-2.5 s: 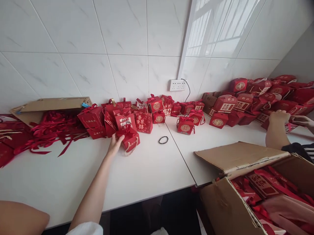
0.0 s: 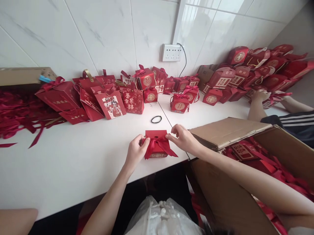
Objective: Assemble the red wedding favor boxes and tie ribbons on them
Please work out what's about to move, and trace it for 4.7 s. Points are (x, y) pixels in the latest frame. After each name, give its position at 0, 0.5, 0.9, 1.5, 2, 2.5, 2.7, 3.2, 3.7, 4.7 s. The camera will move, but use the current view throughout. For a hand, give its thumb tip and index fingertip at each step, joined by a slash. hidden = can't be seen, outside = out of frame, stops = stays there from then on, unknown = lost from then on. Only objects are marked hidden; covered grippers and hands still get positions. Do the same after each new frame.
red favor box with ribbon bow and rope handles: (158, 145) (159, 143) (161, 142) (161, 144) (160, 144) (161, 145) (161, 145) (161, 145) (161, 142) (164, 143)
left hand: (148, 138)/(143, 144) (152, 137)/(158, 139) (159, 140)/(159, 143) (160, 140)/(160, 141) (159, 138)/(159, 137) (153, 136)/(153, 136) (152, 137)/(152, 137) (150, 137)/(149, 136) (152, 136)/(155, 135) (163, 144)/(163, 145)
right hand: (164, 138)/(170, 138) (154, 152)/(156, 156) (154, 155)/(157, 159) (168, 143)/(177, 148) (169, 149)/(177, 155) (165, 139)/(172, 146) (167, 141)/(173, 146) (168, 138)/(176, 142) (154, 153)/(151, 149) (157, 157)/(162, 163)

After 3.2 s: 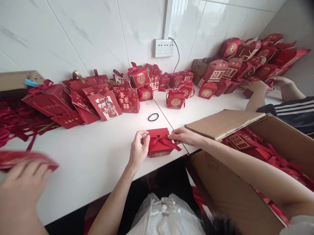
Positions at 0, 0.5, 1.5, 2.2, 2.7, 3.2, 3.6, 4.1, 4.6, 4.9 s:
red favor box with ribbon bow and rope handles: (159, 142) (159, 140) (162, 141) (163, 144) (163, 144) (161, 145) (162, 144) (164, 143) (195, 138) outside
left hand: (148, 136)/(147, 135) (150, 135)/(153, 134) (161, 141)/(161, 143) (162, 140)/(161, 142) (159, 137)/(158, 134) (152, 136)/(146, 146) (151, 138)/(146, 147) (159, 142)/(157, 145) (181, 146)/(181, 150) (205, 134)/(203, 138)
right hand: (166, 136)/(174, 139) (153, 151)/(149, 147) (156, 155)/(161, 160) (166, 144)/(176, 149) (173, 137)/(182, 149) (169, 137)/(178, 144) (171, 138)/(183, 143) (170, 154)/(166, 127) (199, 152)/(214, 124) (288, 143)/(264, 144)

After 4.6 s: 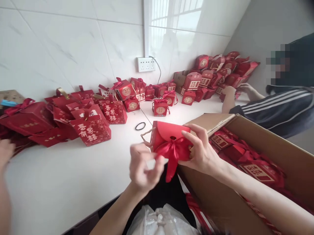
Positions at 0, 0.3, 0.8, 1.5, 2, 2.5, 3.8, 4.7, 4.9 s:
red favor box with ribbon bow and rope handles: (170, 142) (272, 140) outside (311, 190) (306, 189) stops
red floral favor box with gold characters: (92, 127) (92, 127) (92, 127) (92, 127) (92, 127) (92, 131) (133, 145) (134, 145) (135, 142)
left hand: (158, 151)/(157, 154) (182, 137)/(181, 141) (207, 160)/(210, 160) (208, 160)/(210, 160) (209, 163)/(215, 160) (81, 125)/(67, 121) (125, 136)/(131, 128) (127, 135)/(127, 126) (127, 142)/(115, 127)
right hand: (177, 155)/(183, 128) (244, 138)/(229, 141) outside (294, 194)/(309, 187) unknown

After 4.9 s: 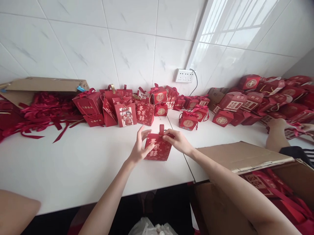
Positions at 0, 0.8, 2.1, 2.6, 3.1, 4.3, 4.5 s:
red floral favor box with gold characters: (158, 147) (201, 167) outside hidden hidden hidden hidden
red favor box with bride and groom illustration: (126, 115) (126, 115) (126, 115) (126, 115) (129, 120) (173, 161) (174, 161)
left hand: (153, 144)/(146, 127) (184, 153)/(184, 145) (249, 221)/(256, 213) (158, 120)/(152, 111) (126, 114)/(126, 114) (170, 148)/(173, 144) (171, 149)/(176, 152)
right hand: (164, 136)/(165, 138) (203, 148)/(199, 151) outside unknown

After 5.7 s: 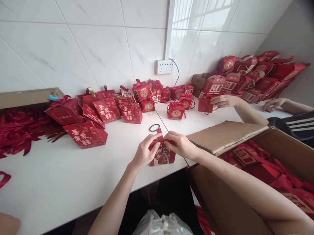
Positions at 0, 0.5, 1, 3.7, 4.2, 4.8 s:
red favor box with bride and groom illustration: (163, 153) (164, 154) (164, 154) outside hidden hidden
red floral favor box with gold characters: (86, 135) (86, 135) (86, 135) (86, 135) (86, 135) (102, 139)
left hand: (159, 143)/(163, 136) (159, 143)/(156, 141) (158, 143)/(161, 143) (220, 176)/(231, 172) (167, 140)/(170, 135) (94, 134)/(91, 133)
right hand: (166, 142)/(163, 143) (166, 141)/(166, 146) (166, 144)/(164, 146) outside unknown

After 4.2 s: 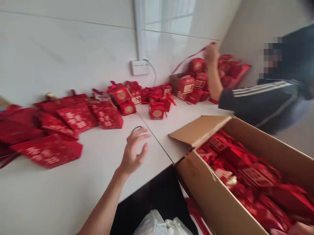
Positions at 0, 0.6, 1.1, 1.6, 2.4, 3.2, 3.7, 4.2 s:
red floral favor box with gold characters: (49, 151) (75, 153) (136, 158) (137, 157) (138, 156) (141, 150) (170, 162) (182, 154)
left hand: (146, 144)/(149, 137) (57, 152)/(54, 151) (131, 150)/(127, 148) (133, 148)/(137, 139) (133, 146)/(137, 137) (136, 167)/(129, 147) (151, 184)/(142, 174) (160, 162)/(156, 151)

